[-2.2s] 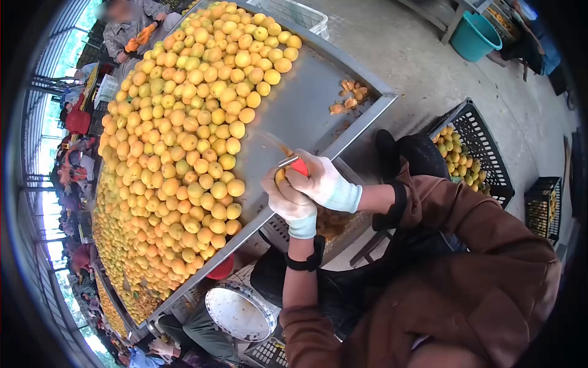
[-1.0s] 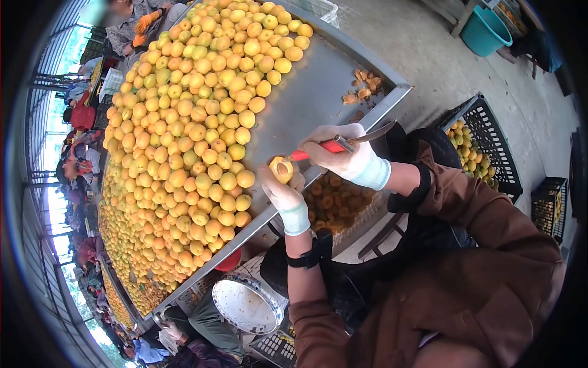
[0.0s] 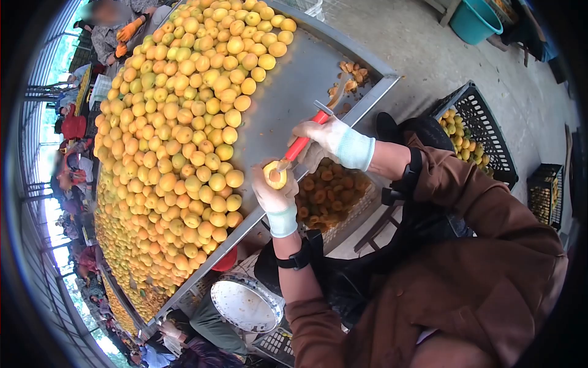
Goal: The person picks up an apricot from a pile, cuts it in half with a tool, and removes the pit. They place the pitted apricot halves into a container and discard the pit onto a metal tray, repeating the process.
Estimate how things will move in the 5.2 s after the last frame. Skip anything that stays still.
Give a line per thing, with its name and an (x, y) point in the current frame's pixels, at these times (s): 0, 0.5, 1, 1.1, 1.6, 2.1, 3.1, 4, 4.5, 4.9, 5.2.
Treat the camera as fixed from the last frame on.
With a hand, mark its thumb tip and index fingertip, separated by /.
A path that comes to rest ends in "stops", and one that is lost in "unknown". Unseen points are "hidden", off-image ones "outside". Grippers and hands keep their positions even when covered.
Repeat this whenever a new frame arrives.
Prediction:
red-handled pitting knife: (321, 117) (319, 131) (316, 137) (318, 120) (291, 141) (290, 142) (291, 143) (328, 63) (309, 91) (295, 119) (283, 142)
cut yellow apricot: (276, 174) (275, 175) (264, 173) (252, 174) (273, 162) (284, 167) (276, 161) hidden hidden hidden hidden
orange apricot: (235, 178) (235, 178) (235, 178) (235, 178) (235, 178) (235, 178) (235, 178) (237, 172) (238, 167) (250, 149) (240, 160)
left hand: (251, 166)/(278, 160) (257, 163)/(279, 162) (248, 168)/(264, 164) (242, 173)/(247, 162) (272, 169)/(266, 151) (289, 168)/(275, 151) (276, 168)/(267, 152) (249, 189)/(243, 172) (235, 168)/(228, 162) (234, 159)/(248, 140) (226, 167)/(244, 148)
right hand: (296, 130)/(294, 139) (299, 158)/(290, 153) (294, 155)/(283, 152) (296, 132)/(287, 136) (278, 159)/(285, 168) (288, 164)/(289, 171) (286, 163)/(287, 162) (332, 72)/(340, 65) (313, 102)/(310, 91) (295, 128)/(291, 122) (285, 154)/(289, 147)

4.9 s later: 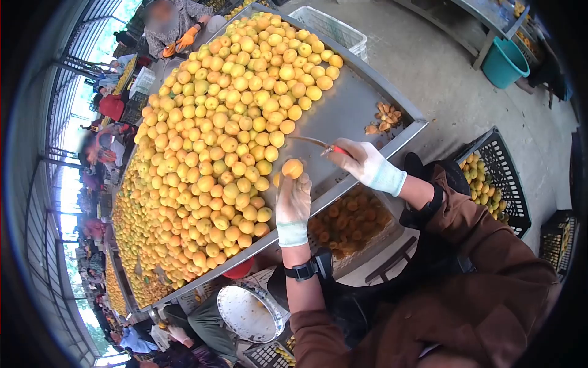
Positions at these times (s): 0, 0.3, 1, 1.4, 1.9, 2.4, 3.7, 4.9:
red-handled pitting knife: (335, 149) (322, 167) (321, 181) (325, 181) (326, 182) (321, 193) (316, 187) (318, 191)
orange apricot: (292, 168) (282, 176) (276, 182) (276, 182) (279, 182) (289, 183) (292, 183) (298, 185)
left hand: (277, 175)/(291, 161) (269, 181)/(287, 167) (264, 187)/(275, 172) (268, 185)/(273, 171) (274, 184)/(272, 170) (273, 188)/(293, 173) (293, 181)/(293, 174) (290, 184)/(300, 184)
right hand: (335, 157)/(331, 152) (323, 178)/(327, 172) (321, 190)/(322, 185) (322, 191)/(329, 183) (322, 191)/(335, 182) (316, 201)/(329, 193) (313, 194)/(317, 190) (315, 203)/(318, 196)

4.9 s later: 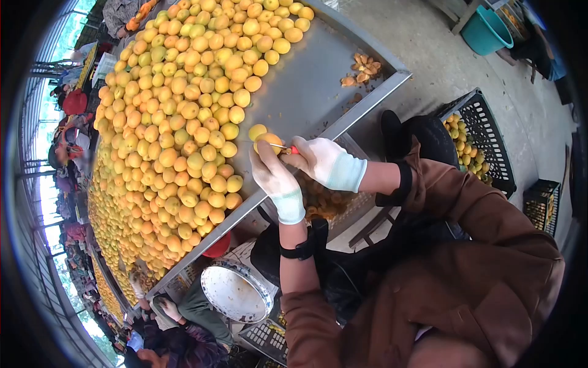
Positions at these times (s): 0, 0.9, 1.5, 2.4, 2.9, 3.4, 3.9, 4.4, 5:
red-handled pitting knife: (292, 150) (299, 154) (298, 156) (302, 149) (304, 128) (304, 139) (307, 161) (337, 110) (337, 138)
orange apricot: (268, 144) (250, 150) (262, 155) (246, 153) (296, 149) (294, 155) (249, 162) (270, 154) (277, 155)
left hand: (259, 143)/(271, 143) (229, 157)/(250, 139) (238, 155)/(265, 152) (236, 154)/(246, 146) (306, 155)/(286, 139) (302, 155)/(289, 142) (229, 160)/(250, 144) (267, 145)/(270, 143) (269, 154)/(270, 141)
right hand: (290, 163)/(293, 155) (297, 165)/(305, 154) (293, 167)/(307, 156) (303, 156)/(297, 158) (300, 152)/(298, 142) (299, 154)/(298, 147) (309, 177)/(306, 173) (314, 126)/(304, 118) (314, 151)/(306, 143)

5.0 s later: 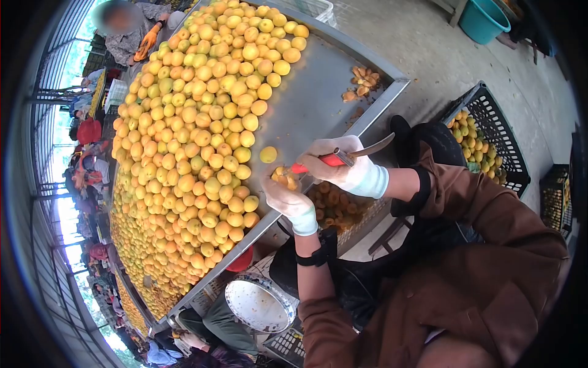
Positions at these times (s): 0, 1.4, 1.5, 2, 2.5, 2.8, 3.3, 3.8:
red-handled pitting knife: (336, 159) (337, 135) (337, 134) (338, 134) (339, 136) (340, 134) (336, 133) (335, 157)
orange apricot: (284, 178) (289, 178) (289, 178) (290, 179) (292, 178) (293, 178) (273, 174) (278, 169)
left hand: (275, 179)/(277, 165) (295, 171)/(284, 170) (298, 172)/(284, 169) (296, 171)/(284, 169) (276, 173)/(289, 166) (281, 173)/(286, 167) (261, 176)/(264, 161) (272, 178)/(269, 157)
right hand: (316, 173)/(308, 167) (314, 158)/(307, 151) (313, 146)/(307, 147) (313, 148)/(307, 147) (317, 144)/(310, 148) (317, 143)/(308, 149) (312, 147)/(305, 144) (311, 171)/(304, 166)

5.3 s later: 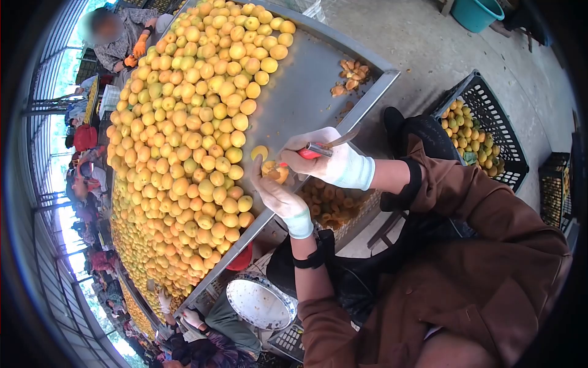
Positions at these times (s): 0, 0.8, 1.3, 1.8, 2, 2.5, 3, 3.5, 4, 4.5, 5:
red-handled pitting knife: (312, 152) (316, 156) (316, 146) (319, 132) (318, 134) (315, 130) (316, 146) (310, 177) (309, 176) (312, 132) (311, 145)
orange apricot: (274, 171) (275, 178) (279, 180) (279, 183) (280, 183) (278, 178) (259, 168) (260, 177) (263, 174) (262, 171) (270, 184)
left hand: (261, 177)/(258, 157) (257, 179)/(267, 166) (260, 181)/(273, 170) (257, 180)/(277, 170) (262, 178)/(277, 170) (260, 177)/(269, 166) (255, 178)/(253, 160) (256, 184)/(250, 175) (263, 177)/(256, 170) (255, 173)/(255, 164) (248, 182)/(265, 176)
right hand: (295, 169)/(287, 164) (301, 169)/(294, 169) (300, 166)/(290, 159) (296, 147)/(289, 151) (296, 143)/(289, 154) (294, 143)/(289, 148) (296, 158)/(290, 155) (291, 183)/(280, 175) (290, 183)/(278, 172) (296, 158)/(288, 149) (299, 166)/(284, 163)

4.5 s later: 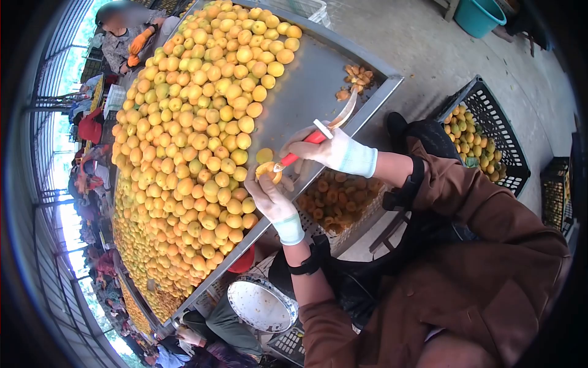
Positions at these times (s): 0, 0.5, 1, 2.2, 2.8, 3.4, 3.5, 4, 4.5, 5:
red-handled pitting knife: (318, 135) (317, 147) (320, 162) (319, 154) (321, 227) (370, 300) (373, 301) (347, 268) (317, 153) (316, 160)
orange apricot: (268, 172) (276, 185) (276, 186) (273, 189) (309, 255) (343, 323) (345, 323) (311, 275) (263, 197) (274, 177)
left hand: (261, 174)/(261, 166) (254, 183)/(271, 177) (254, 185)/(269, 178) (268, 192)/(268, 180) (298, 257)/(289, 244) (334, 334)/(334, 326) (330, 336)/(330, 324) (306, 281)/(305, 260) (255, 197)/(268, 190) (271, 178)/(263, 175)
right hand: (302, 160)/(294, 151) (305, 168)/(290, 165) (303, 178)/(296, 177) (296, 163)/(292, 163) (319, 246)/(304, 243) (355, 312)/(345, 317) (357, 317)/(346, 319) (330, 281)/(325, 271) (297, 167)/(291, 166) (301, 172)/(288, 170)

